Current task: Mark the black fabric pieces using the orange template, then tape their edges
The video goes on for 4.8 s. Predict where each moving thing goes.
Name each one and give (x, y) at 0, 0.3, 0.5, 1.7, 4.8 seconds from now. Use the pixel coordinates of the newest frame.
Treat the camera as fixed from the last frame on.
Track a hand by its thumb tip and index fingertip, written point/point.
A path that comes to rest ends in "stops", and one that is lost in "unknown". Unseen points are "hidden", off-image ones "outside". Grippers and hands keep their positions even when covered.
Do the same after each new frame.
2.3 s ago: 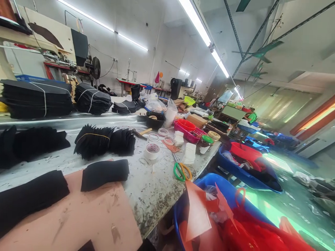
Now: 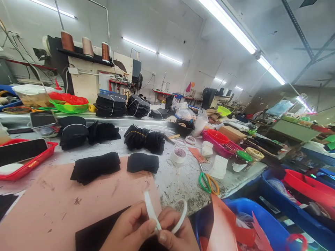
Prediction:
white tape roll: (152, 211) (122, 217) (116, 211) (102, 239) outside
thin white tape roll: (179, 215) (205, 180) (206, 154) (182, 156) (182, 156)
left hand: (157, 216)/(156, 224) (118, 197)/(113, 216) (115, 203)/(113, 216) outside outside
right hand: (163, 236)/(164, 229) (220, 182)/(214, 186) (189, 148)/(189, 152) (138, 225)/(92, 225) outside

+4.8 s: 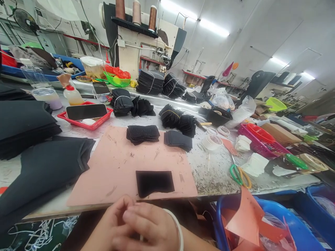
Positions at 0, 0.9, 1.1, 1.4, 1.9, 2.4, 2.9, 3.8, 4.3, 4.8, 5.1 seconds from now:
white tape roll: (175, 227) (165, 181) (164, 180) (163, 181) (177, 176) (176, 179) (188, 169) (200, 169) (175, 145) (177, 169) (183, 187)
black fabric piece: (155, 183) (145, 189) (144, 193) (143, 193) (149, 190) (160, 184) (163, 185) (163, 183) (132, 171) (108, 171) (111, 173)
black fabric piece: hidden hidden hidden hidden hidden hidden hidden hidden (143, 132) (147, 161) (149, 188)
left hand: (140, 210)/(134, 216) (131, 209)/(140, 199) (128, 208)/(139, 199) (130, 206)/(139, 199) (136, 207)/(143, 197) (157, 196)/(159, 184) (157, 195)/(163, 184) (163, 187)/(163, 182) (129, 170)/(138, 166) (121, 179)/(132, 169) (130, 201)/(139, 197)
right hand: (126, 249)/(116, 244) (148, 180)/(139, 176) (146, 178)/(141, 177) (145, 179)/(140, 180) (160, 170)/(159, 174) (160, 171)/(158, 176) (172, 164)/(171, 166) (181, 165)/(180, 167) (161, 138)/(157, 133) (159, 159)/(152, 160) (164, 181)/(157, 180)

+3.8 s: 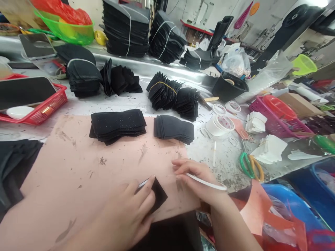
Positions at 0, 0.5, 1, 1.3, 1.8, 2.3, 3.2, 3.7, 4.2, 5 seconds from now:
white tape roll: (206, 183) (166, 144) (169, 199) (180, 238) (145, 211) (177, 196) (191, 192) (190, 203) (181, 217) (158, 204)
black fabric piece: (152, 195) (102, 191) (52, 205) (96, 187) stops
black fabric piece: hidden (113, 125) (119, 176) (124, 216) (124, 227) (136, 213) (155, 201) (155, 200) (61, 211) (41, 215)
black fabric piece: hidden hidden hidden hidden hidden hidden hidden hidden (125, 217) (121, 224)
left hand: (151, 210)/(151, 199) (86, 205)/(106, 190) (69, 228)/(88, 208) outside/(110, 243) outside/(114, 238) outside/(119, 229) (146, 216)/(154, 200) (146, 208)/(150, 202) (59, 208)/(76, 192) outside/(111, 238)
right hand: (177, 175)/(175, 180) (144, 134)/(136, 127) (140, 178)/(128, 179) (148, 213)/(137, 212) (117, 204)/(109, 198) (151, 185)/(151, 190) (166, 175)/(161, 180) (165, 186)/(160, 185) (152, 194)/(145, 200) (127, 204)/(126, 197)

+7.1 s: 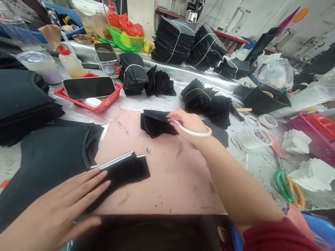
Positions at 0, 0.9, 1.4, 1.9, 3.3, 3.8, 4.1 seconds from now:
white tape roll: (193, 129) (186, 201) (215, 197) (230, 189) (203, 149) (205, 203) (188, 192)
black fabric piece: (115, 174) (108, 182) (108, 182) (108, 182) hidden hidden hidden
black fabric piece: (159, 117) (162, 210) (169, 203) (184, 194) (117, 178) (113, 182) (113, 182)
black fabric piece: hidden hidden hidden hidden (162, 126) (165, 201) (163, 200)
left hand: (95, 216)/(109, 186) (143, 230)/(156, 215) (153, 232)/(161, 209) (175, 213)/(182, 198) (98, 205)/(116, 178) (157, 221)/(160, 202) (154, 220)/(158, 203)
right hand: (172, 125)/(166, 121) (157, 190)/(151, 185) (186, 182)/(185, 186) (196, 180)/(192, 177) (179, 139)/(173, 140) (174, 183)/(167, 182) (160, 179)/(158, 180)

